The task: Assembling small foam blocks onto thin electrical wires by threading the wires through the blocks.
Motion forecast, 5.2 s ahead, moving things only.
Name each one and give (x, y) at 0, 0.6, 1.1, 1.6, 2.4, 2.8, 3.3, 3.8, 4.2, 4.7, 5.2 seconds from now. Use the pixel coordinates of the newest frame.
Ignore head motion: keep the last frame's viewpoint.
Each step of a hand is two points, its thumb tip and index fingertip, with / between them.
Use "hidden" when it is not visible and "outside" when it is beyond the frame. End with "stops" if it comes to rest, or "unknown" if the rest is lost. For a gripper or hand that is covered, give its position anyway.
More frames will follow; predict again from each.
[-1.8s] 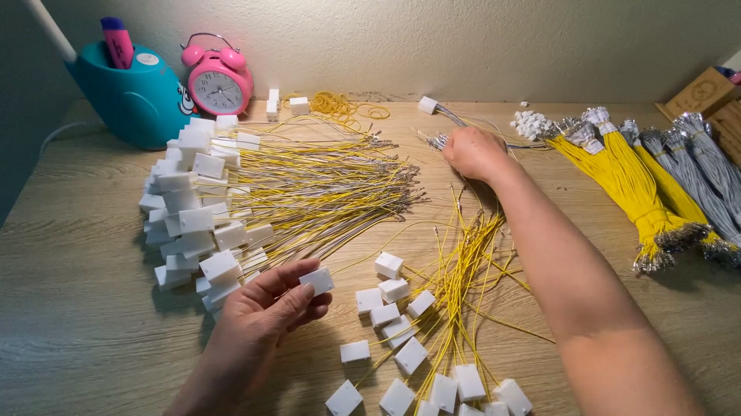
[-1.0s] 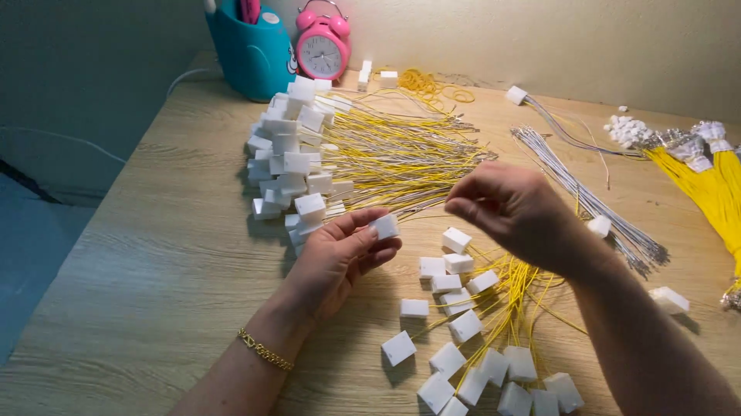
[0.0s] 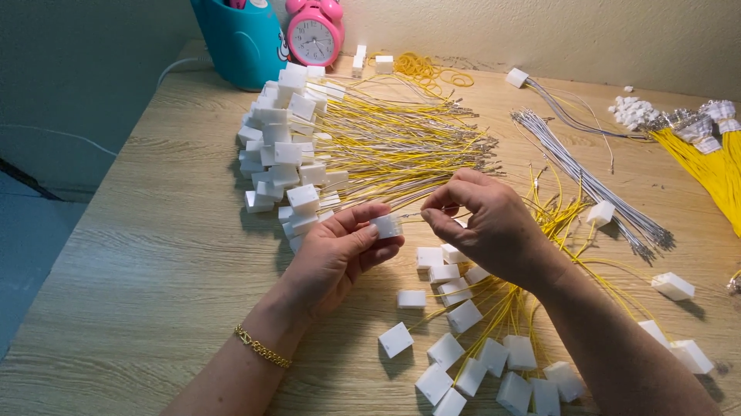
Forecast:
white block with yellow wire: (387, 226) (391, 231) (392, 230) (390, 229) (391, 229) (394, 230) (393, 231) (299, 164) (300, 171) hidden hidden
thin grey wire: (425, 213) (421, 219) (422, 220) (428, 216) (418, 216) (412, 222) (410, 222) (399, 169) (392, 155) hidden hidden
left hand: (376, 228)/(386, 211) (381, 233)/(396, 218) (381, 232)/(395, 217) (380, 231)/(394, 214) (380, 230)/(393, 212) (381, 233)/(394, 215) (382, 230)/(394, 211) (290, 169)/(287, 143) (299, 178)/(298, 153) (295, 174)/(296, 150) (422, 274)/(441, 260)
right hand: (428, 213)/(432, 216) (423, 216)/(425, 220) (423, 220)/(428, 221) (432, 215)/(436, 214) (421, 214)/(429, 215) (412, 221)/(420, 221) (413, 218)/(418, 222) (504, 166)/(490, 177) (470, 142)/(471, 148) (532, 161)/(529, 161) (647, 342)/(648, 345)

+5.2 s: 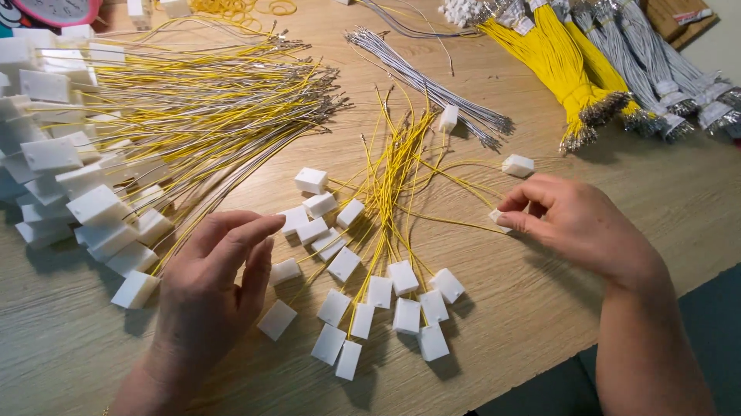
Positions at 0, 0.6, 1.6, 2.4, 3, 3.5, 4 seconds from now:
white block with yellow wire: (433, 306) (433, 306) (427, 288) (245, 207) (213, 197) (124, 178) (202, 196)
left hand: (267, 240)/(280, 219) (267, 244)/(283, 224) (262, 247)/(277, 229) (239, 216)/(249, 185) (196, 206)/(202, 170) (99, 184)/(100, 163) (192, 202)/(198, 184)
right hand: (500, 221)/(503, 223) (443, 294)/(437, 264) (439, 313)/(423, 272) (353, 195)/(365, 187) (285, 167)/(270, 144) (374, 96)/(367, 111) (363, 59)/(372, 63)

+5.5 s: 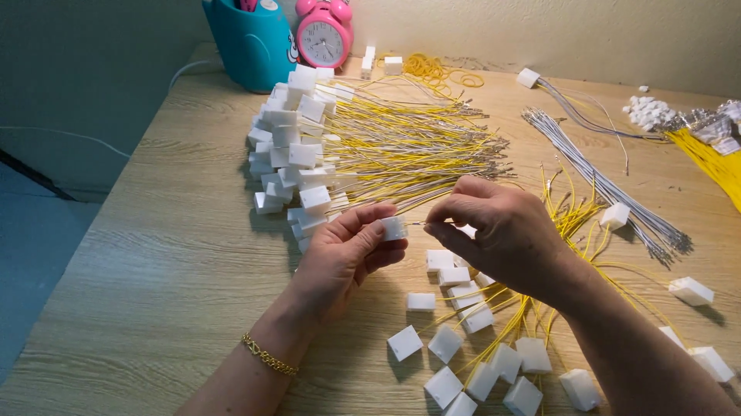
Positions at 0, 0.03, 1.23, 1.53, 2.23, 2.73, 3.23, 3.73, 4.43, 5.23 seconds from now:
white block with yellow wire: (393, 229) (394, 229) (400, 237) (401, 238) (404, 239) (405, 238) (403, 238) (400, 237) (399, 235) (315, 173)
thin grey wire: (424, 224) (424, 224) (425, 232) (425, 233) (427, 235) (421, 229) (421, 228) (419, 229) (420, 225) (405, 169)
left hand: (381, 226)/(393, 211) (381, 226)/(394, 211) (392, 233)/(404, 219) (392, 233)/(402, 221) (396, 235)/(407, 223) (395, 236)/(407, 221) (394, 235)/(405, 222) (390, 230)/(401, 218) (385, 229)/(397, 213) (307, 177)/(309, 154)
right hand: (429, 224)/(433, 229) (429, 224)/(433, 229) (430, 230)/(435, 237) (429, 230)/(437, 234) (431, 232)/(445, 241) (422, 234)/(428, 234) (426, 226)/(433, 228) (421, 223)/(431, 229) (427, 221)/(431, 228) (495, 172)/(484, 170)

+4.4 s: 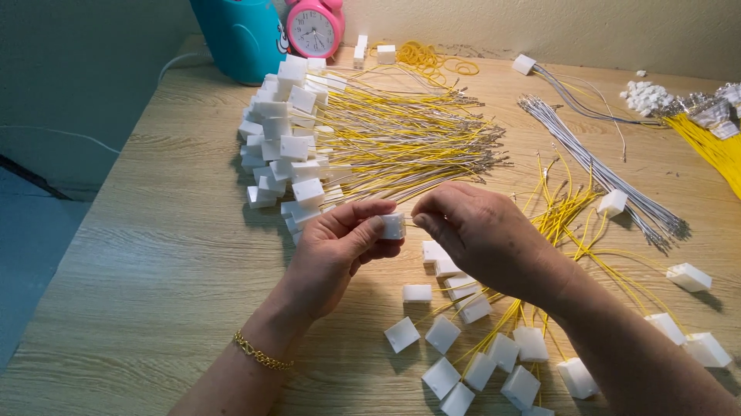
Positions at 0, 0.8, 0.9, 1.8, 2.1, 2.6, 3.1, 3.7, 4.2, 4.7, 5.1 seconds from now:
white block with yellow wire: (393, 226) (305, 166) (291, 161) (297, 145) (302, 144) (302, 144) (302, 144) (302, 144) (302, 144) hidden hidden
white block with yellow wire: (442, 334) (442, 334) (442, 334) (442, 334) (442, 334) (442, 334) (442, 334) (442, 334) (442, 334) (417, 266) (405, 233)
thin grey wire: (413, 216) (397, 159) (403, 148) (387, 140) hidden hidden hidden hidden hidden hidden hidden
left hand: (379, 221)/(390, 205) (296, 170)/(299, 146) (281, 163)/(281, 140) (289, 151)/(276, 137) (285, 155)/(278, 139) (425, 261)/(440, 242) (436, 287)/(451, 269) (436, 305)/(445, 281) (463, 317)/(467, 281) (445, 289)/(451, 250) (406, 243)/(423, 216)
right hand: (421, 212)/(424, 219) (489, 160)/(478, 158) (507, 145)/(499, 141) (460, 148)/(458, 134) (517, 148)/(511, 133) (529, 249)/(527, 240) (522, 247)/(509, 246) (561, 247)/(559, 244) (519, 267)/(518, 266) (523, 232)/(514, 223) (567, 192)/(561, 184)

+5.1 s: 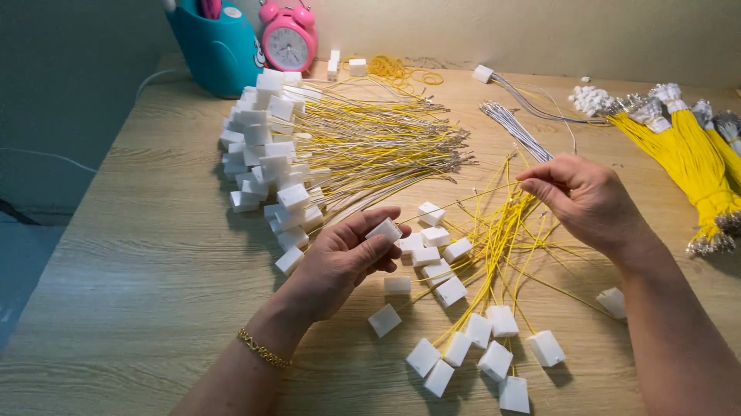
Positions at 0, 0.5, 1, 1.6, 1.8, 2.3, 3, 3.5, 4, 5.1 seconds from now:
white block with yellow wire: (384, 232) (369, 219) (369, 223) (371, 228) (371, 227) (373, 226) (375, 223) (372, 221) (376, 227) (378, 229)
thin grey wire: hidden hidden hidden hidden (532, 94) (537, 86) (394, 212) (390, 218) (404, 213) (398, 219)
left hand: (385, 238)/(400, 214) (368, 223)/(374, 202) (368, 226)/(374, 209) (371, 228)/(376, 211) (370, 228)/(375, 211) (370, 230)/(378, 212) (374, 218)/(381, 212) (372, 216)/(380, 219) (371, 222)/(379, 208) (374, 225)/(383, 209)
right hand: (525, 187)/(519, 180) (493, 162)/(487, 160) (529, 112)/(533, 123) (523, 120)/(532, 121) (537, 94)/(534, 102) (540, 82)/(536, 88) (403, 205)/(398, 205) (396, 213)/(394, 215) (411, 207)/(412, 214) (402, 216)/(412, 225)

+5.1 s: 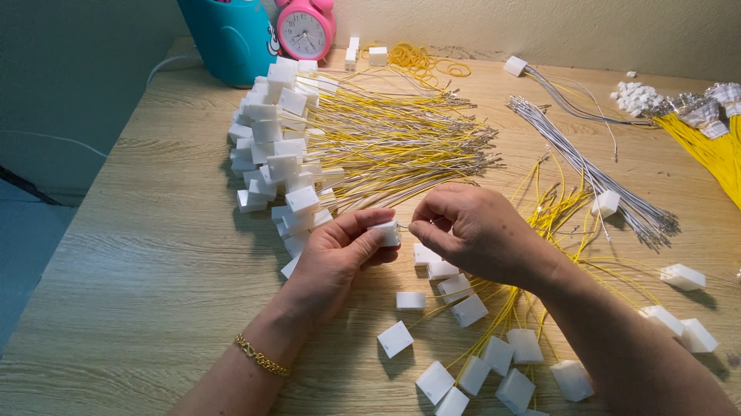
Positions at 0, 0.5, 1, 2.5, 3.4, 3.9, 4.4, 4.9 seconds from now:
white block with yellow wire: (386, 233) (386, 235) (383, 230) (376, 234) (353, 209) (281, 131) (268, 115) hidden
thin grey wire: (408, 226) (404, 226) (397, 219) (390, 222) (395, 209) (379, 129) hidden hidden
left hand: (381, 230)/(392, 213) (380, 232)/(392, 215) (378, 225)/(389, 206) (370, 228)/(382, 213) (349, 209)/(351, 184) (281, 129)/(280, 119) (278, 119)/(260, 109) (318, 147)/(316, 134)
right hand: (411, 223)/(422, 233) (408, 222)/(414, 229) (402, 213)/(399, 219) (389, 226)/(399, 229) (413, 202)/(402, 211) (468, 124)/(463, 123) (465, 132)/(463, 120) (522, 235)/(516, 233)

